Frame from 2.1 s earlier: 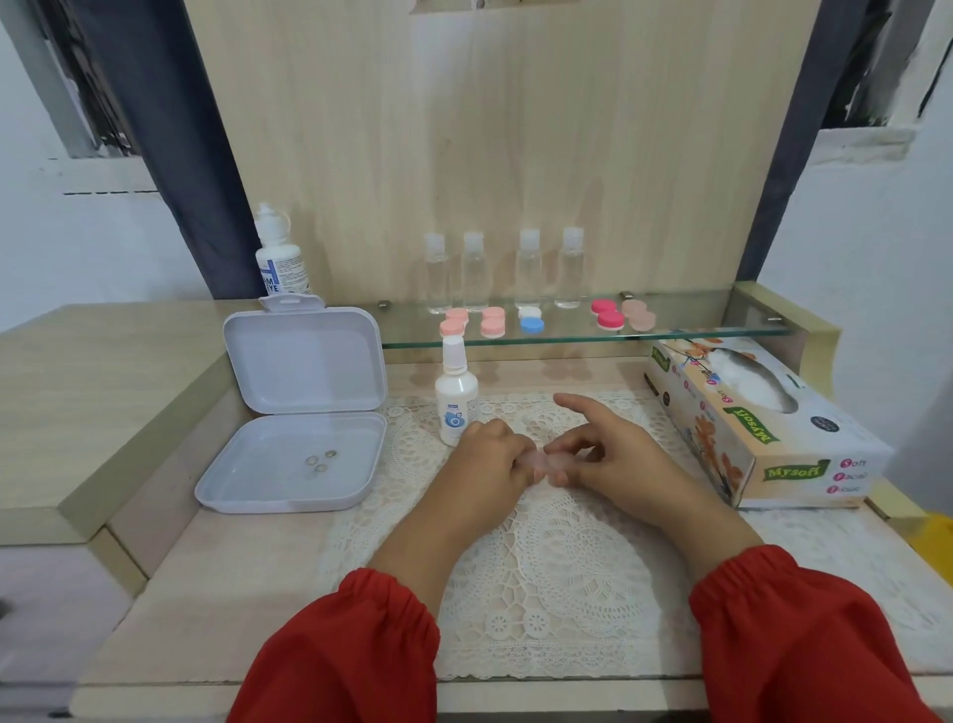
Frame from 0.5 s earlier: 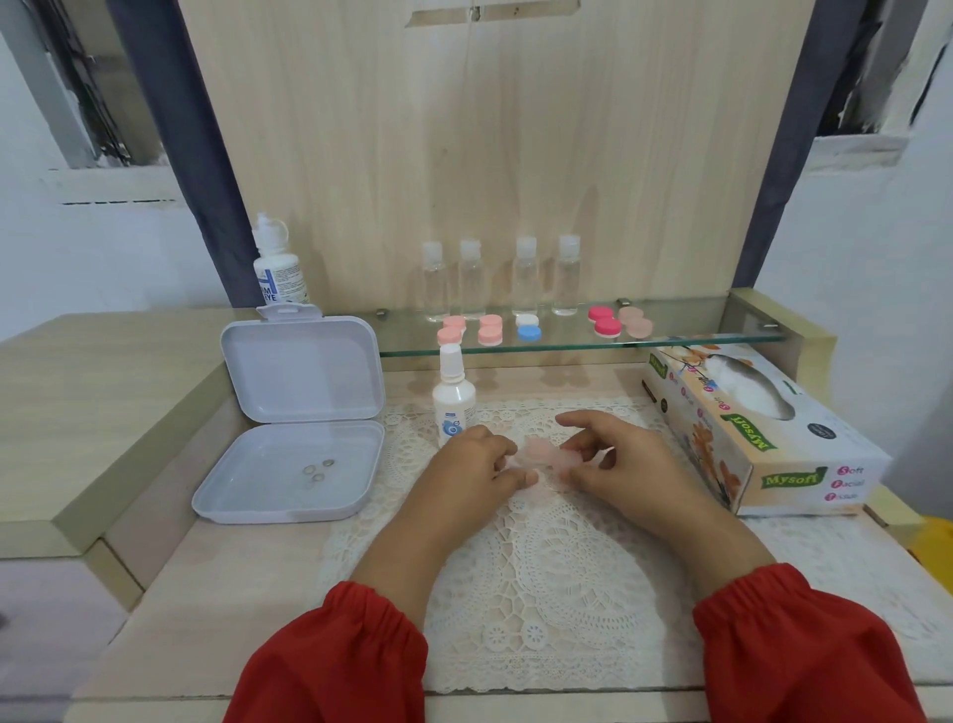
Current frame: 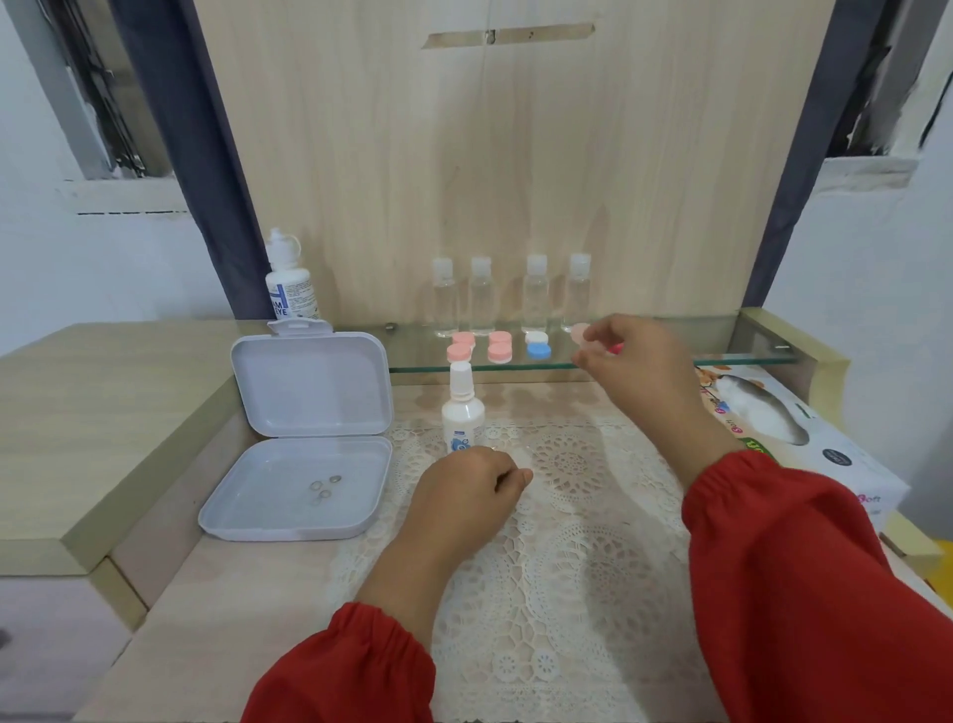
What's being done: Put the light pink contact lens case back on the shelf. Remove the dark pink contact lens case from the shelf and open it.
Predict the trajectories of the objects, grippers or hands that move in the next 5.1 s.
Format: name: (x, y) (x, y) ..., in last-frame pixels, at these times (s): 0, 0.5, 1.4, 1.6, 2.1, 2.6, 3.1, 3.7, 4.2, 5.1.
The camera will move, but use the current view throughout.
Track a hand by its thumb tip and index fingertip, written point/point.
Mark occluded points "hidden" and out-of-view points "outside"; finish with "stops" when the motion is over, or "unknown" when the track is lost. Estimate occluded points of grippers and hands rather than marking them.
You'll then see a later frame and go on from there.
white contact lens case base: hidden hidden (610, 390) (576, 458) (558, 494) stops
dark pink lens case cap: hidden hidden (599, 372) (559, 445) (541, 490) stops
dark pink lens case cap: hidden hidden (622, 393) (592, 457) (574, 490) stops
left hand: (528, 461)/(505, 492) (528, 465)/(500, 502) (528, 466)/(502, 502) (522, 459)/(527, 457) (548, 483)/(556, 461) (554, 480)/(535, 475) (556, 493)/(542, 478) (549, 491)/(560, 470) (557, 499)/(542, 482) (541, 492)/(544, 475)
right hand: (579, 349)/(582, 335) (560, 342)/(582, 313) (612, 397)/(617, 390) (583, 470)/(582, 458) (560, 506)/(557, 481) stops

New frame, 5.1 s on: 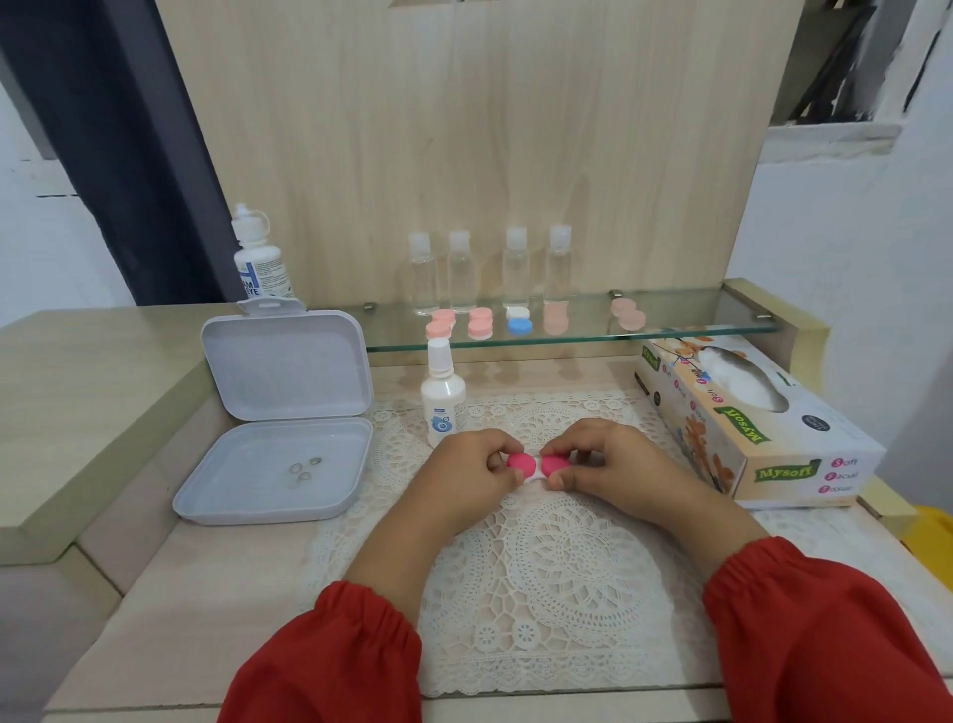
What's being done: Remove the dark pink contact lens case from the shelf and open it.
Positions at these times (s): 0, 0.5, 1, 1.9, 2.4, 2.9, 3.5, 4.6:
dark pink lens case cap: (521, 464) (520, 465) (518, 446) (545, 433) stops
left hand: (523, 467)/(527, 451) (531, 460)/(528, 457) (510, 433)/(514, 423) (532, 477)/(526, 462) stops
right hand: (543, 480)/(536, 453) (543, 481)/(535, 454) (543, 481)/(534, 451) (538, 478)/(543, 455) (534, 480)/(534, 431) (530, 482)/(540, 415) (533, 481)/(541, 404) (541, 471)/(545, 421)

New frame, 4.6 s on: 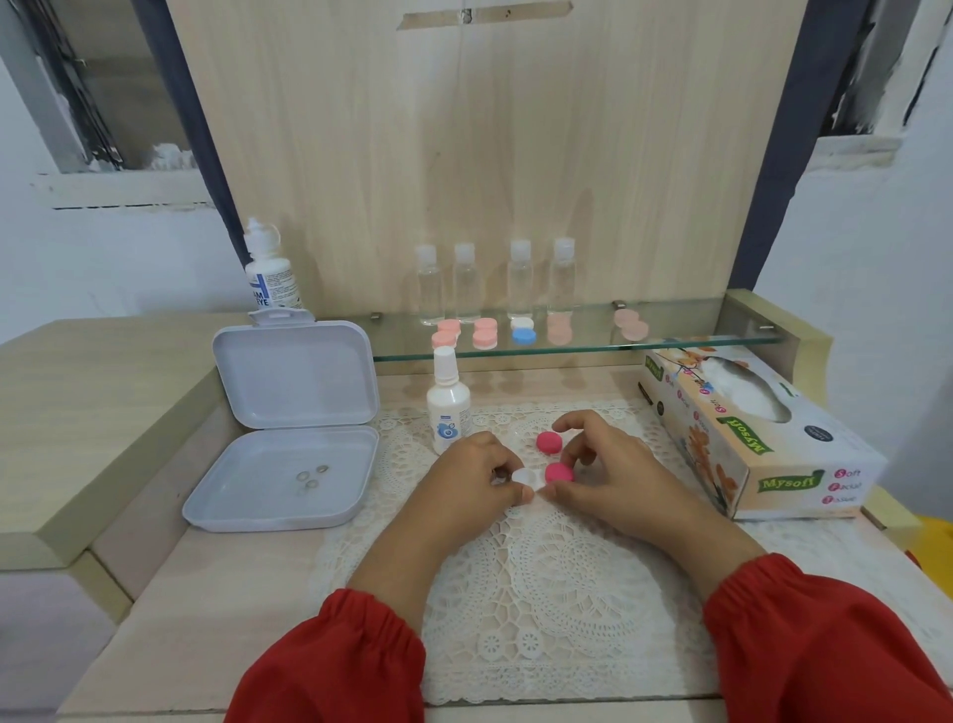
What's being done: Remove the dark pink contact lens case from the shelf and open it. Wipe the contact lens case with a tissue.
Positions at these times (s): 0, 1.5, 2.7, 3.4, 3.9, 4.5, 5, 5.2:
white contact lens case base: (541, 479) (328, 431) (527, 479) stops
dark pink lens case cap: (558, 474) (578, 452) stops
white tissue: (742, 389) (742, 389) (742, 389) (718, 370) (761, 363) (663, 389) (685, 402) (703, 368)
left hand: (535, 485)/(532, 472) (315, 442)/(303, 436) (521, 485)/(511, 469) (517, 485)/(506, 456) (518, 486)/(509, 459) (516, 484)/(513, 466) stops
right hand: (545, 480)/(549, 430) (583, 443)/(577, 410) (596, 437)/(584, 411) (738, 380)/(739, 386) (811, 310)/(805, 321) (622, 395)/(615, 377) (706, 407)/(707, 412) (734, 365)/(728, 383)

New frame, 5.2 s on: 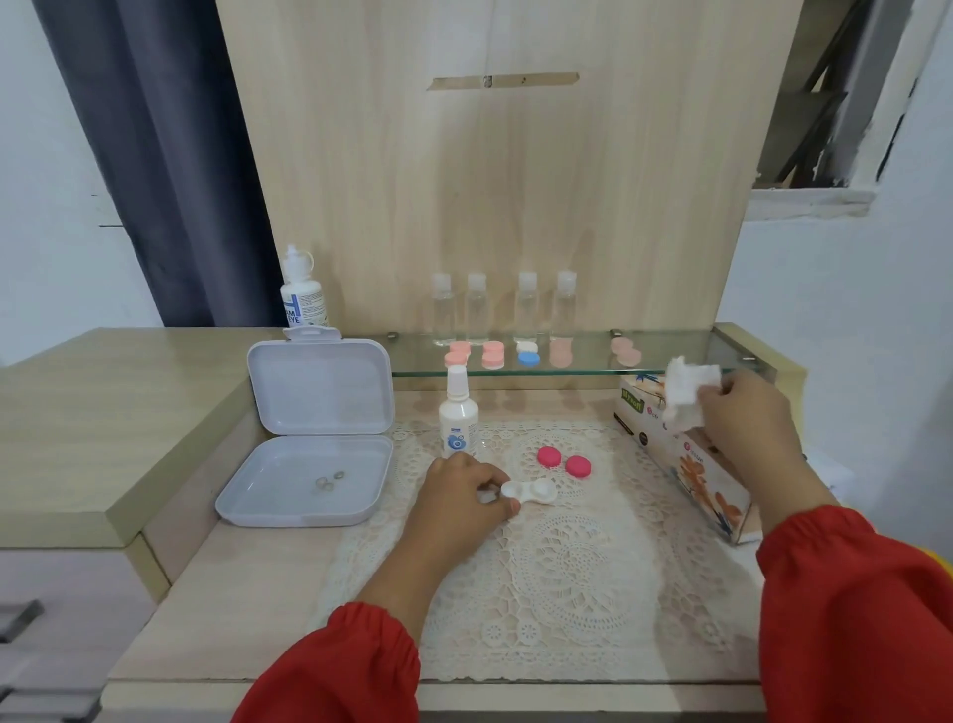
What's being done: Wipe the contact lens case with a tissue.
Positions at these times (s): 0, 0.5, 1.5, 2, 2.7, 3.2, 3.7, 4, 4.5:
white tissue: (688, 394) (590, 410) (519, 489) (485, 456) (491, 461) (518, 487) (516, 486) (521, 489) (508, 483)
left hand: (521, 494)/(517, 476) (518, 494)/(508, 454) (509, 502)/(524, 492) (483, 455)/(481, 438) (492, 459)/(494, 451) (510, 478)/(518, 469) (515, 476)/(508, 466) (522, 477)/(514, 475) (520, 480)/(509, 466)
right hand: (717, 392)/(712, 408) (608, 404)/(603, 405) (526, 496)/(530, 476) stops

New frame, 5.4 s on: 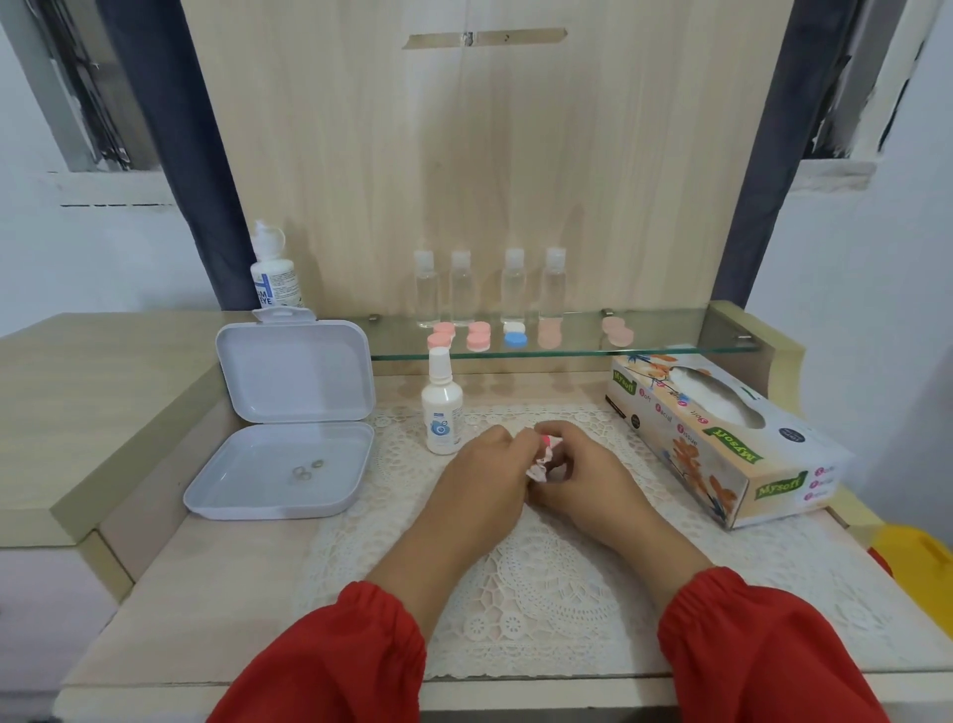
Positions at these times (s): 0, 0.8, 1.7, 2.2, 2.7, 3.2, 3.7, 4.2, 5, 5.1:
white contact lens case base: (535, 474) (537, 475) (527, 476) (519, 471) (526, 460) (530, 450) (537, 445) (533, 436) (531, 453) (530, 453)
white tissue: (542, 458) (540, 465) (512, 464) (490, 429) (520, 454) (499, 441) (526, 451) (516, 425) (516, 452) (516, 454)
left hand: (521, 461)/(539, 440) (519, 460)/(533, 450) (511, 472)/(498, 479) (494, 432)/(489, 437) (503, 450)/(523, 444) (488, 442)/(498, 444) (508, 455)/(525, 442) (492, 440)/(510, 422) (511, 446)/(519, 456) (510, 448)/(521, 458)
right hand: (520, 487)/(528, 431) (518, 482)/(535, 436) (514, 489)/(517, 480) (517, 485)/(514, 462) (527, 477)/(522, 445) (535, 462)/(532, 434) (535, 450)/(538, 435) (552, 438)/(546, 425) (533, 467)/(526, 448) (532, 465)/(524, 448)

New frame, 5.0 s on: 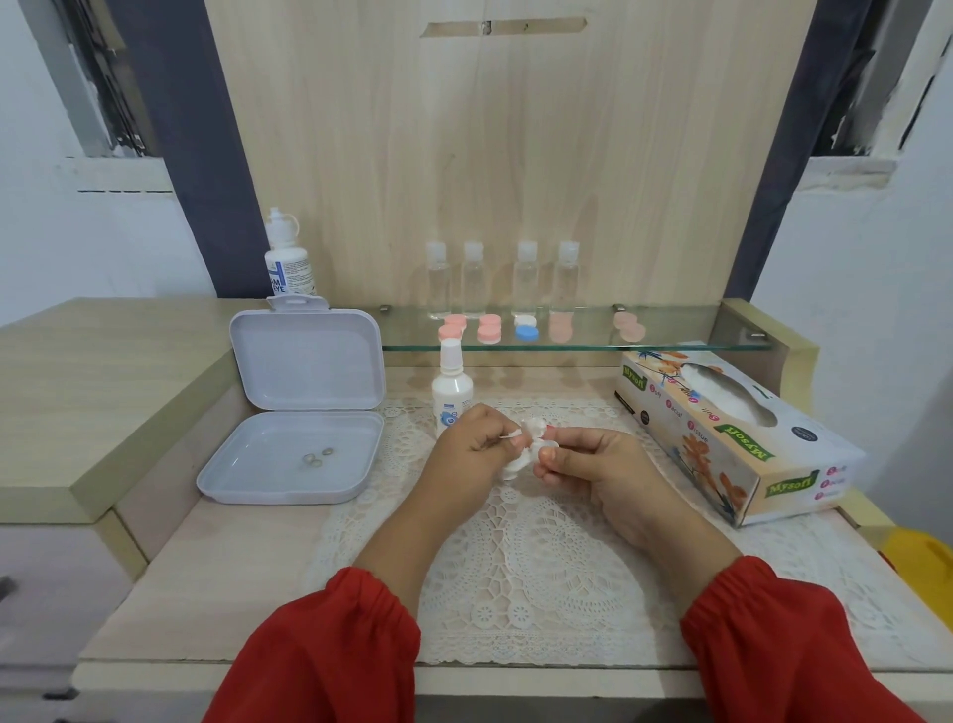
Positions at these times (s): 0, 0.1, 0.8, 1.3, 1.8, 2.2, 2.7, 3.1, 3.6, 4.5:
white contact lens case base: (541, 446) (540, 446) (541, 443) (545, 433) (552, 431) (546, 430) (546, 416) (546, 416) (537, 421) (527, 431)
white tissue: (526, 444) (525, 446) (523, 448) (506, 459) (545, 428) (529, 432) (518, 416) (513, 425) (522, 438) (566, 436)
left hand: (521, 438)/(529, 448) (520, 440)/(531, 450) (515, 429)/(521, 452) (494, 422)/(503, 437) (529, 442)/(548, 417) (524, 446)/(509, 426) (516, 433)/(523, 416) (501, 423)/(500, 385) (532, 436)/(528, 406) (526, 444)/(523, 410)
right hand: (542, 459)/(536, 440) (542, 457)/(533, 440) (544, 455)/(532, 436) (555, 440)/(557, 419) (553, 436)/(550, 426) (553, 440)/(547, 427) (553, 428)/(556, 402) (557, 429)/(560, 404) (527, 461)/(536, 410) (572, 426)/(566, 413)

